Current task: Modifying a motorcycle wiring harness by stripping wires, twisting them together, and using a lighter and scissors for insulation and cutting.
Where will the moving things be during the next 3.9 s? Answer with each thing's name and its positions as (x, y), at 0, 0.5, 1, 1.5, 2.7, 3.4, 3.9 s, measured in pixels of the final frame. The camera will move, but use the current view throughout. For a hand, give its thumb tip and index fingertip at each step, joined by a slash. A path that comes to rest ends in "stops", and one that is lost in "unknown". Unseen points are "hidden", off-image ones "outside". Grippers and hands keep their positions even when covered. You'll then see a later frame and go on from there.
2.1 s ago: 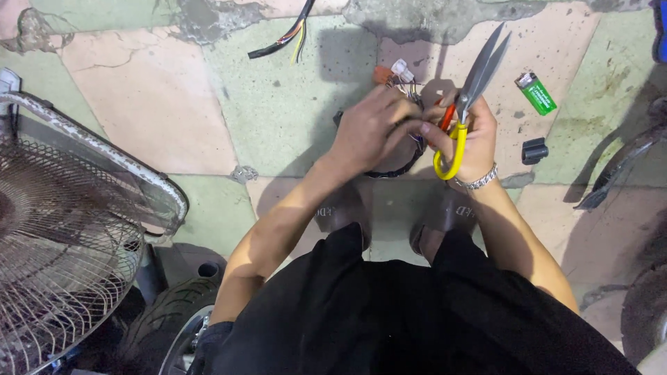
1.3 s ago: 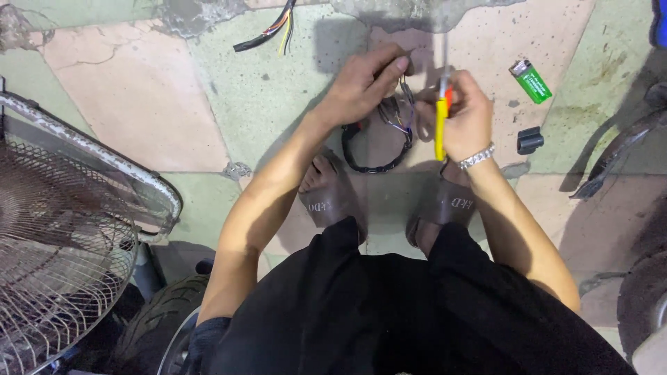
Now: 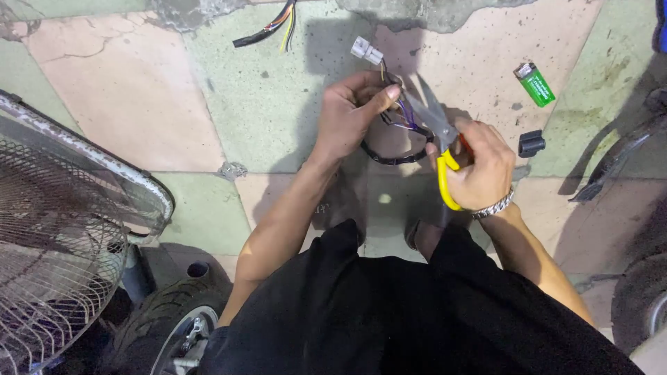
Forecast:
scissors with red and yellow handles: (445, 138) (439, 137) (443, 136) (444, 136) (461, 100) (451, 98) (451, 93)
left hand: (397, 91)/(394, 82) (394, 95)/(394, 84) (397, 91)/(394, 85) (399, 95)/(392, 80) (412, 118)/(399, 89) (402, 86)/(399, 76) (407, 100)/(406, 93)
right hand: (428, 144)/(450, 126) (439, 148)/(450, 123) (438, 146)/(453, 126) (442, 145)/(455, 127) (418, 119)/(440, 95) (420, 111)/(431, 98) (409, 108)/(439, 82)

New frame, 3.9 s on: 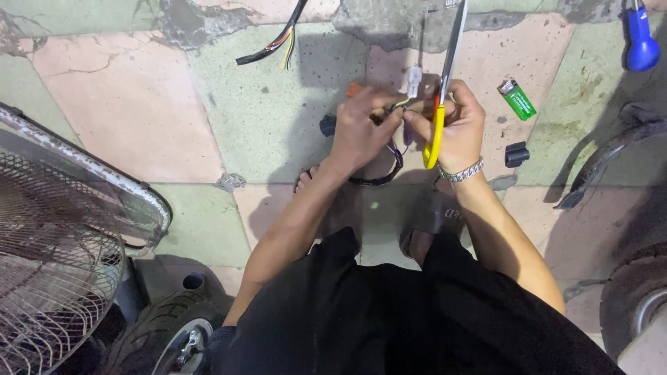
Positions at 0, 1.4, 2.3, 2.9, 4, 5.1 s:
scissors with red and yellow handles: (441, 102) (443, 104) (433, 99) (446, 109) (442, 113) (475, 111)
left hand: (400, 108)/(399, 101) (406, 118)/(399, 117) (398, 141)/(392, 147) (387, 120)/(385, 90) (395, 113)/(398, 118) (372, 95)/(371, 80)
right hand: (402, 116)/(429, 92) (408, 123)/(427, 99) (421, 110)/(432, 90) (412, 136)/(427, 111) (407, 134)/(422, 113) (433, 112)/(467, 97)

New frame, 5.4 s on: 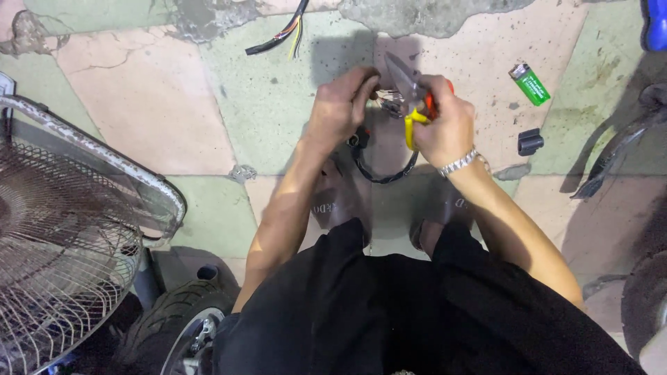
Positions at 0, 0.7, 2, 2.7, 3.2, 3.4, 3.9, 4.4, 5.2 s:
scissors with red and yellow handles: (415, 102) (437, 93) (487, 8) stops
wiring harness with switch and white and orange connectors: (390, 120) (391, 124) (389, 104) (406, 64) (401, 68) (397, 70) (399, 63) (395, 67) (399, 74)
left hand: (374, 82)/(376, 75) (369, 67)/(349, 67) (385, 78)/(380, 76) outside outside outside (368, 39)/(375, 22) (372, 47)/(384, 38) (398, 63)/(397, 47)
right hand: (413, 111)/(420, 82) (414, 104)/(433, 79) (403, 87)/(404, 82) (426, 52)/(430, 50) (417, 60)/(420, 61) (414, 61)/(418, 62) (417, 63)/(419, 57) (412, 65)/(414, 58) (403, 70)/(406, 54)

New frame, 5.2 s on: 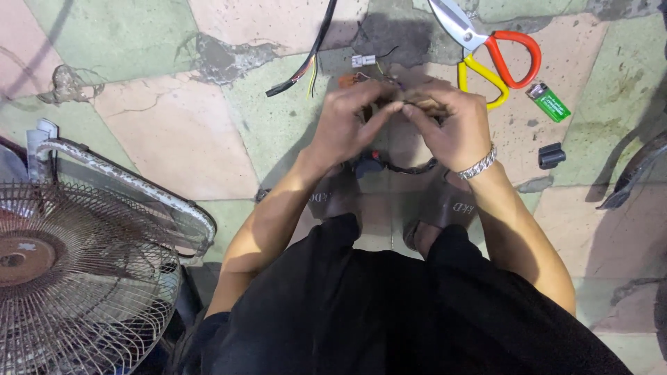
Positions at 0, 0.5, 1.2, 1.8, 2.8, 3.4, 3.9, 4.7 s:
wiring harness with switch and white and orange connectors: (401, 112) (400, 109) (408, 121) (408, 120) (421, 127) (415, 128) (418, 129) (420, 117)
left hand: (398, 105)/(396, 91) (393, 82)/(389, 68) (407, 91)/(406, 78) (407, 94)/(401, 83) (409, 113)/(416, 94) (401, 114)/(409, 94) (407, 109)/(410, 103) (419, 107)/(416, 91)
right hand: (405, 106)/(407, 94) (412, 109)/(408, 97) (421, 92)/(422, 90) (416, 100)/(422, 97) (417, 106)/(414, 96) (411, 105)/(420, 115) (418, 105)/(415, 98) (425, 101)/(429, 86)

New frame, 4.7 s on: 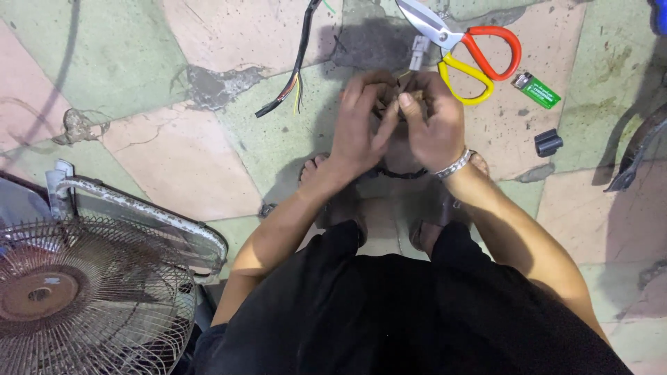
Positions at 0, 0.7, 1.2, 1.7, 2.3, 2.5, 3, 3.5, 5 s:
right hand: (405, 100)/(406, 85) (409, 99)/(413, 83) (415, 98)/(423, 83) (413, 100)/(419, 85) (412, 96)/(418, 79) (411, 99)/(418, 79) (408, 110)/(424, 72) (404, 103)/(421, 82) (402, 113)/(414, 101)

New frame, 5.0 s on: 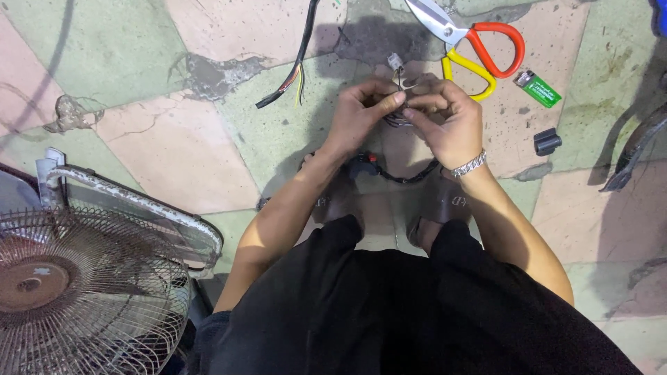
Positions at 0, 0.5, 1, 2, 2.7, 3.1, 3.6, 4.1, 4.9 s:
wiring harness with switch and white and orange connectors: (398, 119) (402, 119) (411, 110) (416, 108) stops
green lighter: (537, 89) (537, 89) (535, 86) (446, 99) (448, 90) (447, 91) (452, 88) stops
left hand: (404, 97)/(399, 94) (414, 100)/(404, 94) (406, 95)/(406, 82) (415, 86)/(417, 81) (414, 94)/(407, 83) (415, 94)/(404, 75) (415, 93)/(400, 66) (415, 93)/(403, 72) (414, 94)/(403, 66)
right hand: (405, 111)/(417, 100) (408, 111)/(421, 95) (522, 87)/(543, 74) (432, 92)/(443, 97) (434, 89)/(448, 74) (435, 93)/(447, 78) (439, 86)/(450, 71) (441, 87)/(455, 77) (440, 92)/(451, 75)

